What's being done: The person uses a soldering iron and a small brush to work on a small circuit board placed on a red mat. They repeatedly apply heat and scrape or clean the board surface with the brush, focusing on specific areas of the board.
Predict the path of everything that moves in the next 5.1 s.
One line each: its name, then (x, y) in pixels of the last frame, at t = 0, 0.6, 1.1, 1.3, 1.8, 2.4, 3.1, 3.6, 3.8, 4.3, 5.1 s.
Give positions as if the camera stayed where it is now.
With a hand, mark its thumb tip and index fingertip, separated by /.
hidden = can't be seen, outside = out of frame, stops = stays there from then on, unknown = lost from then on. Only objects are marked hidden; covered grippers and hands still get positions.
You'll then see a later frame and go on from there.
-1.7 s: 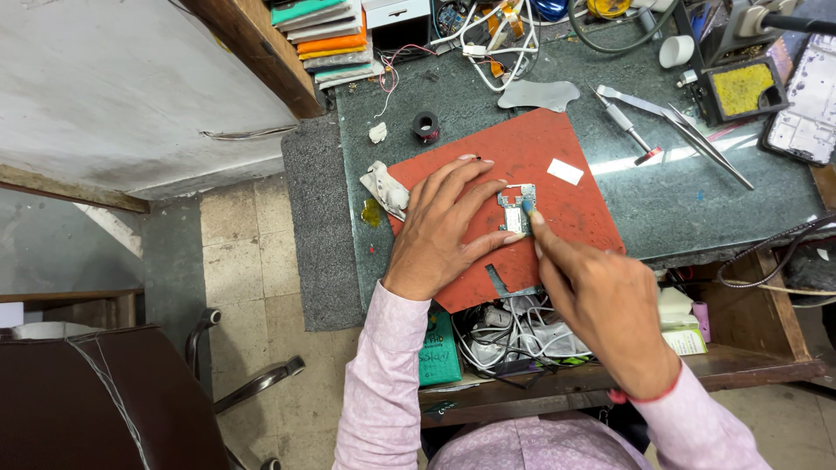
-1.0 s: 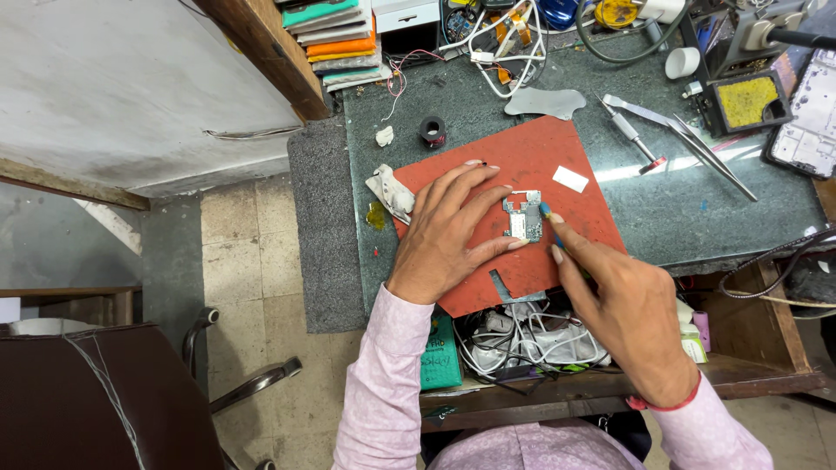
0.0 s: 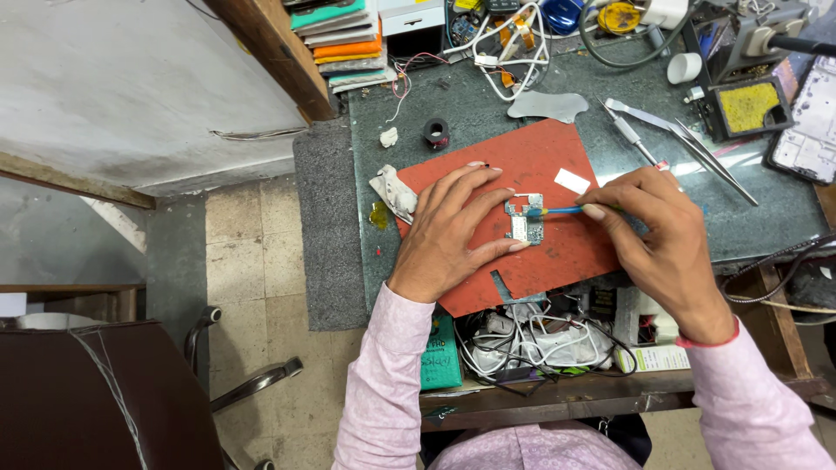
small blue and green toothbrush: (556, 211) (551, 207) (544, 208) (548, 203) (550, 208) (550, 206) (541, 202) (540, 219) (546, 200) (541, 215) (539, 219)
right hand: (593, 209)/(590, 198) (591, 207)/(572, 198) (593, 207)/(568, 195) (600, 203)/(570, 191) (597, 206)/(567, 197) (604, 206)/(570, 196) (576, 216)/(555, 200) (588, 221)/(560, 208) (582, 214)/(564, 200) (586, 222)/(559, 210) (585, 224)/(555, 213)

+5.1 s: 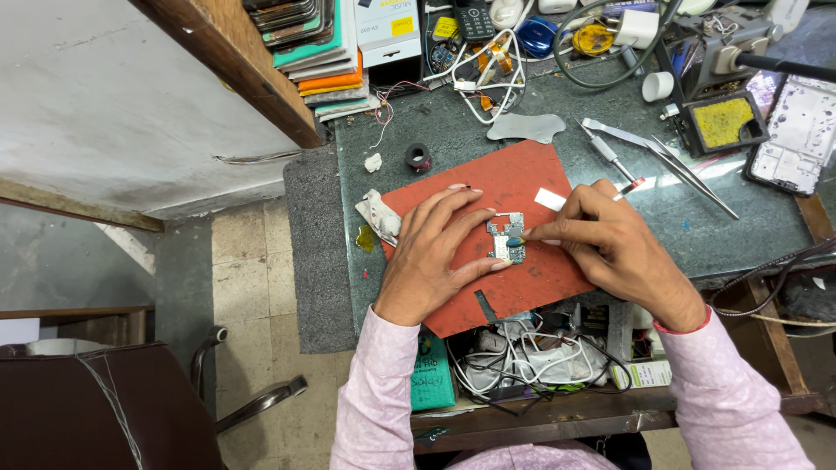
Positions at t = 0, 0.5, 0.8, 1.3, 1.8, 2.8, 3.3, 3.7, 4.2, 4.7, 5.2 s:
small blue and green toothbrush: (520, 240) (521, 242) (521, 246) (523, 246) (525, 238) (523, 227) (522, 220) (524, 219) (526, 224) (520, 228) (523, 251)
right hand: (565, 245)/(534, 235) (563, 238)/(535, 232) (562, 239)/(534, 233) (567, 242)/(539, 234) (565, 238)/(534, 226) (563, 237)/(535, 222) (554, 238)/(533, 216) (556, 241)/(535, 217) (551, 246)/(538, 224) (544, 249)/(529, 225) (535, 293)/(525, 249)

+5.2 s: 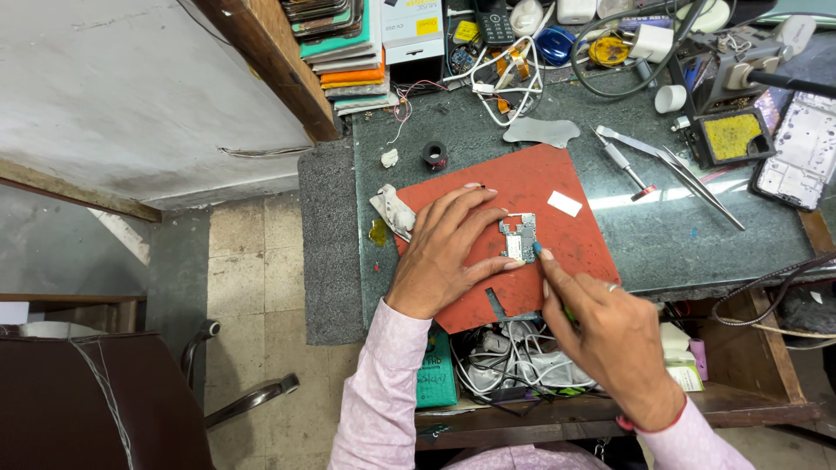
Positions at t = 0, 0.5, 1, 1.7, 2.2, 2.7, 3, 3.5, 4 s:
small blue and green toothbrush: (538, 249) (533, 228) (532, 246) (527, 225) (529, 237) (531, 242) (531, 244) (530, 231) (527, 228)
right hand: (548, 292)/(541, 247) (542, 274)/(537, 232) (539, 297)/(536, 249) (532, 272)/(530, 230) (533, 284)/(531, 241) (535, 287)/(533, 244) (536, 291)/(534, 247) (537, 278)/(533, 235) (533, 274)/(529, 232)

